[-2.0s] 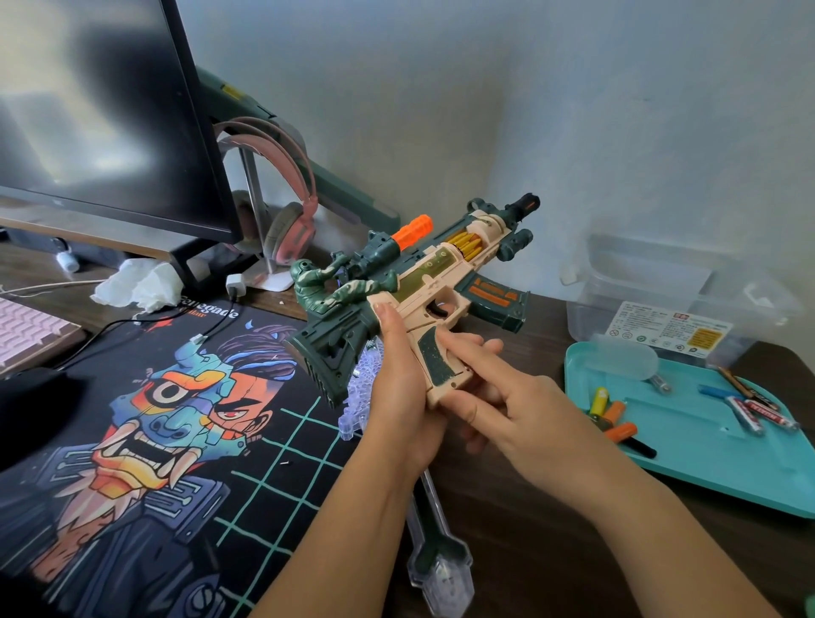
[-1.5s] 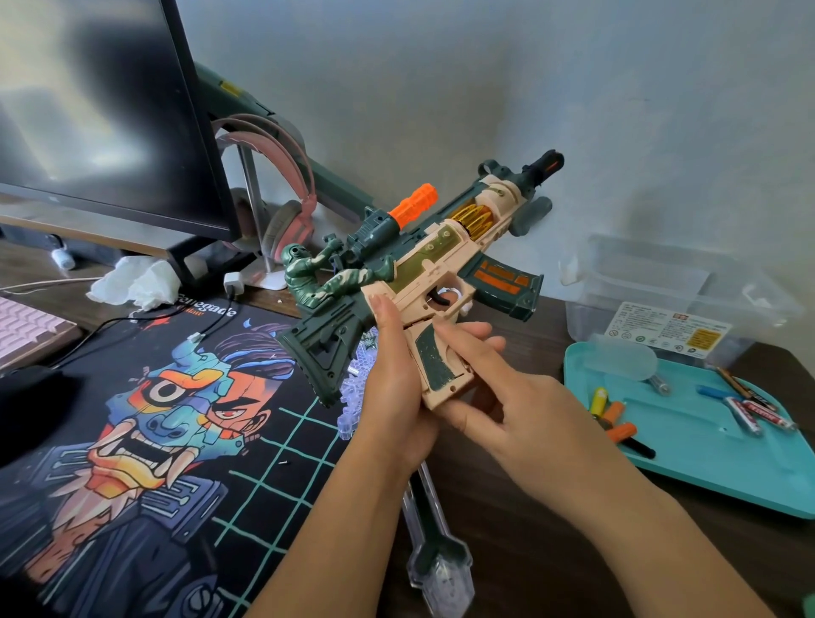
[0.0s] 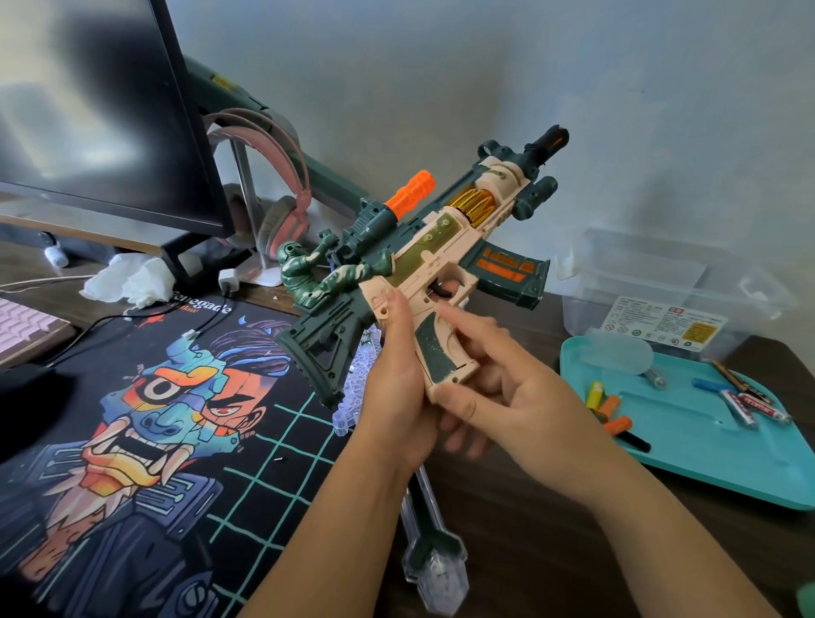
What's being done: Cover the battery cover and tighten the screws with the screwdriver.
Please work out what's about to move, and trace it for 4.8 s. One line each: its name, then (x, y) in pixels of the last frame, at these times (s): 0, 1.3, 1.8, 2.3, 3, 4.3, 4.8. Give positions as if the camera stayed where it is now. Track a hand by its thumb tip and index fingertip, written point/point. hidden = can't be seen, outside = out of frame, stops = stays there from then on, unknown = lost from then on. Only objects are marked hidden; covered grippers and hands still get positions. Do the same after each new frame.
tan and green toy gun: (423, 255) (240, 268) (444, 251) (419, 266) (414, 264) (404, 280) (425, 292)
tiny screw: (275, 459) hidden (502, 365) (480, 374) (473, 376) (462, 375) hidden
left hand: (411, 294)/(487, 323) (281, 314)/(288, 318) (471, 280)/(486, 276) (446, 296)/(463, 289) (442, 296)/(456, 288) (427, 302)/(445, 299) (446, 311)/(462, 308)
right hand: (434, 389)/(435, 300) (310, 405)/(314, 422) (500, 355)/(493, 367) (483, 366)/(477, 378) (479, 367)/(474, 376) (532, 340)/(509, 379) (634, 435)/(643, 435)

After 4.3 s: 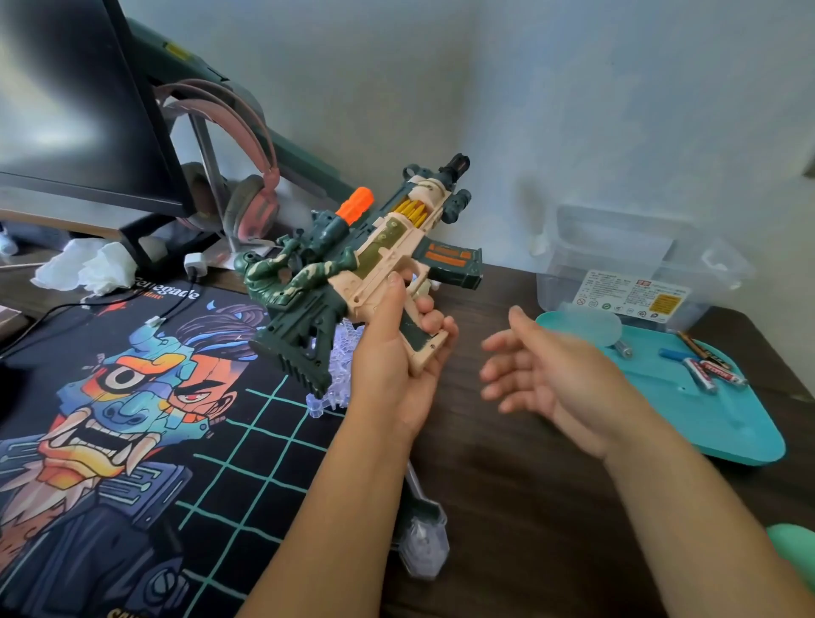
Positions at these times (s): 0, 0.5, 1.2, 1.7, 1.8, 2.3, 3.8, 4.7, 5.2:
tan and green toy gun: (376, 255) (398, 268) (397, 267) (398, 265) (399, 260) (386, 256) (391, 251) stops
small black screwdriver: hidden (596, 401) (610, 371) (598, 301) (538, 304) (497, 321) (492, 324) (490, 336) (494, 334)
left hand: (400, 277)/(418, 274) (419, 287)/(436, 283) (418, 288)/(432, 282) (419, 286)/(435, 281) (419, 285)/(434, 281) (415, 283)/(423, 275) (423, 283)/(434, 283) (425, 283)/(435, 279) (429, 286)/(431, 275)
right hand: (505, 312)/(483, 352) (605, 403)/(613, 403) (616, 361)/(608, 360) (605, 283)/(595, 286) (559, 284)/(551, 282) (505, 306)/(498, 299) (500, 307)/(496, 298) (488, 308)/(466, 332) (479, 310)/(468, 326)

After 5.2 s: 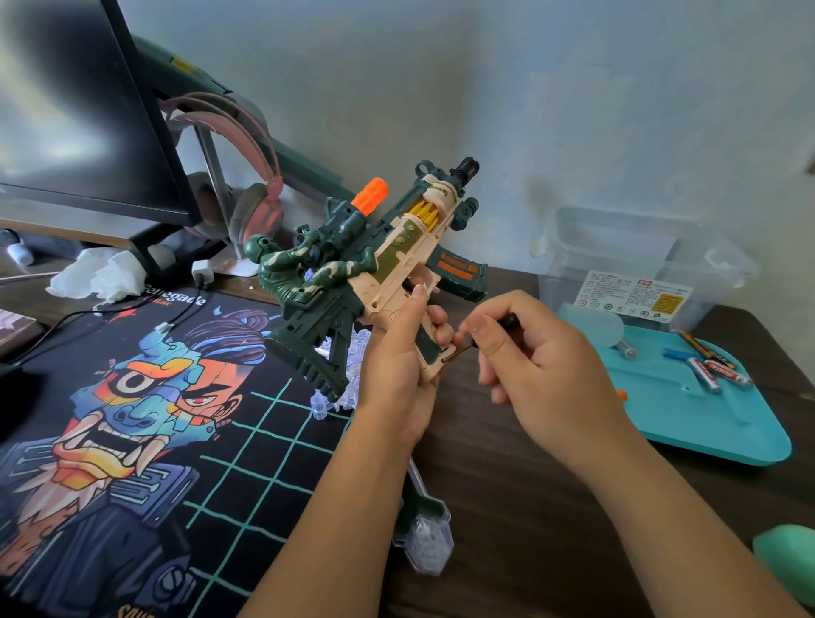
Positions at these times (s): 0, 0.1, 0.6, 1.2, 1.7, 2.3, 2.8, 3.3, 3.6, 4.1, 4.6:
right hand: (471, 312)/(461, 328) (479, 303)/(457, 331) (487, 310)/(466, 307) (476, 319)/(481, 330) (487, 312)/(457, 330) (480, 319)/(470, 323) (479, 324)/(458, 329) (475, 312)/(461, 328) (492, 305)/(456, 320) (480, 312)/(463, 319) (470, 322)/(459, 329)

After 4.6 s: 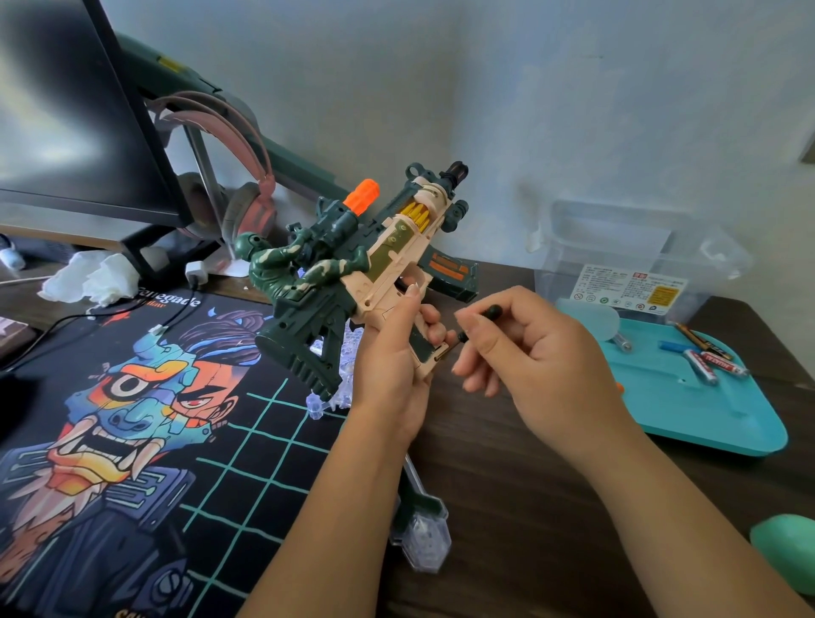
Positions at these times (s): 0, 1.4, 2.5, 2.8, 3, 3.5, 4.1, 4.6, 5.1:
small black screwdriver: (470, 331) (473, 332) (469, 332) (471, 333) (471, 335) (472, 331) (559, 303) (545, 324) (495, 348)
right hand: (463, 319)/(453, 326) (479, 316)/(459, 322) (472, 331)/(450, 323) (468, 327)/(455, 323) (463, 329)/(457, 325) (464, 323)/(455, 326) (575, 278)/(554, 297) (561, 297)/(539, 315) (490, 356)/(478, 354)

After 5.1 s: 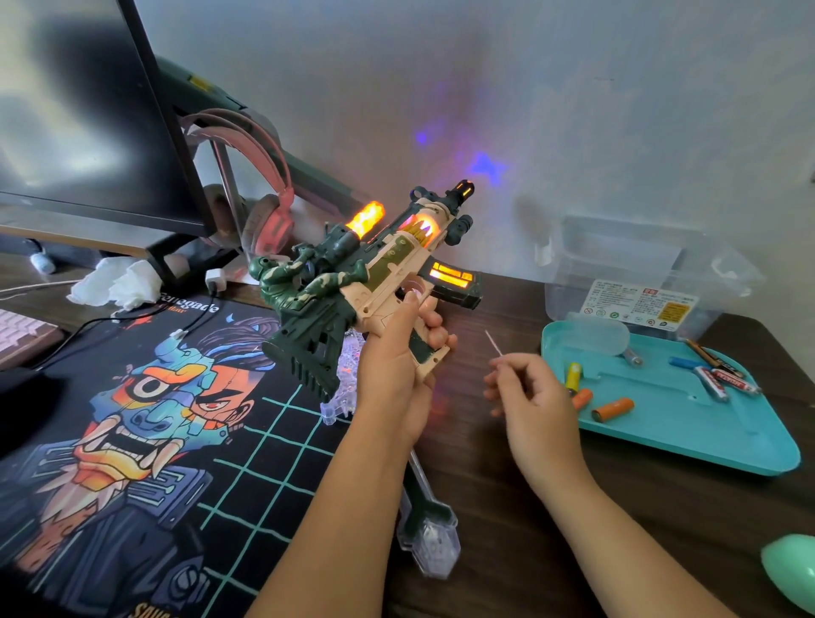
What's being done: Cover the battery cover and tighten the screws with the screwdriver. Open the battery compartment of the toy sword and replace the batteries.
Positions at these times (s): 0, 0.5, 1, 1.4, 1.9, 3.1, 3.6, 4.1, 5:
tan and green toy gun: (385, 265) (258, 364) (219, 374) stops
small black screwdriver: (506, 361) (461, 383) (463, 400) (465, 403) (464, 422) (531, 374) (615, 382) (613, 397) (605, 397)
clear snowflake toy sword: (350, 380) (350, 380) (350, 380) (350, 380) (379, 380) (428, 286) (405, 265) (398, 283) (399, 274)
green and clear sword battery cover: hidden (419, 500) (419, 500) (419, 500) (444, 495) (500, 447) (501, 388) (510, 392) (499, 402)
left hand: (416, 298)/(425, 292) (324, 372)/(336, 366) (258, 376)/(287, 398) (338, 423)/(311, 504) (437, 419)/(416, 453) (477, 348)/(474, 390) (474, 326)/(466, 316) (478, 338)/(464, 328) (456, 325)/(459, 326)
right hand: (501, 368)/(488, 366) (455, 387)/(441, 386) (456, 401)/(441, 399) (460, 402)/(441, 394) (447, 407)/(443, 425) (513, 365)/(497, 349) (609, 380)/(593, 369) (601, 380)/(592, 372) (493, 404)/(483, 386)

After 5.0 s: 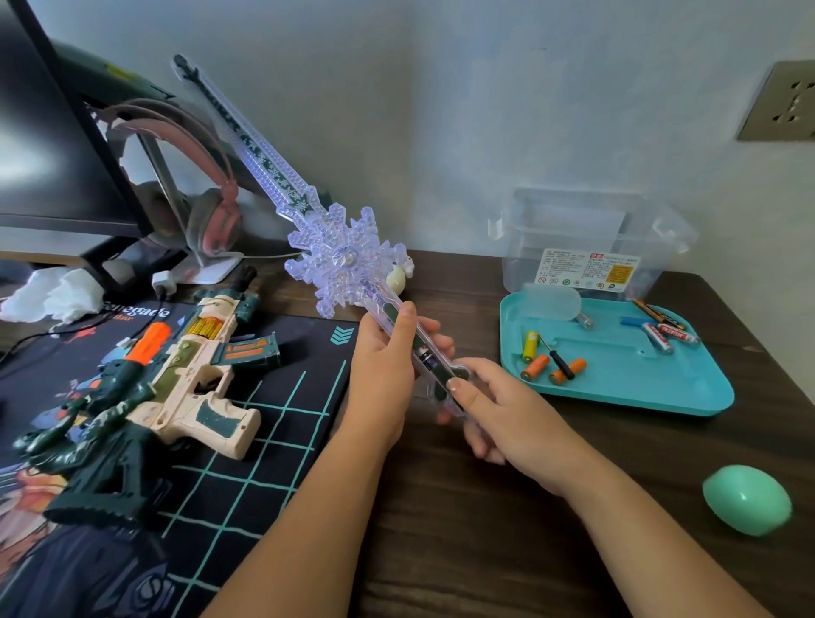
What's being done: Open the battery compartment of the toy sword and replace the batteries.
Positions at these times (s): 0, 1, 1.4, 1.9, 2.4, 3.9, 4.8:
clear snowflake toy sword: (345, 259) (343, 234) (317, 238) (338, 216) (435, 211) (366, 260) (372, 268)
green and clear sword battery cover: (448, 375) hidden hidden (507, 408) stops
dark AA battery: hidden (406, 383) (410, 371) (447, 431) (433, 433) (582, 332) (555, 347)
left hand: (408, 305)/(413, 306) (394, 304)/(385, 313) (382, 301)/(375, 312) (391, 293)/(377, 307) (438, 304)/(419, 289) (440, 314)/(436, 317) (443, 319)/(440, 329)
right hand: (449, 378)/(439, 362) (418, 406)/(405, 384) (443, 368)/(424, 353) (441, 384)/(417, 383) (445, 368)/(410, 365) (575, 330)/(558, 317) (550, 332)/(544, 333)

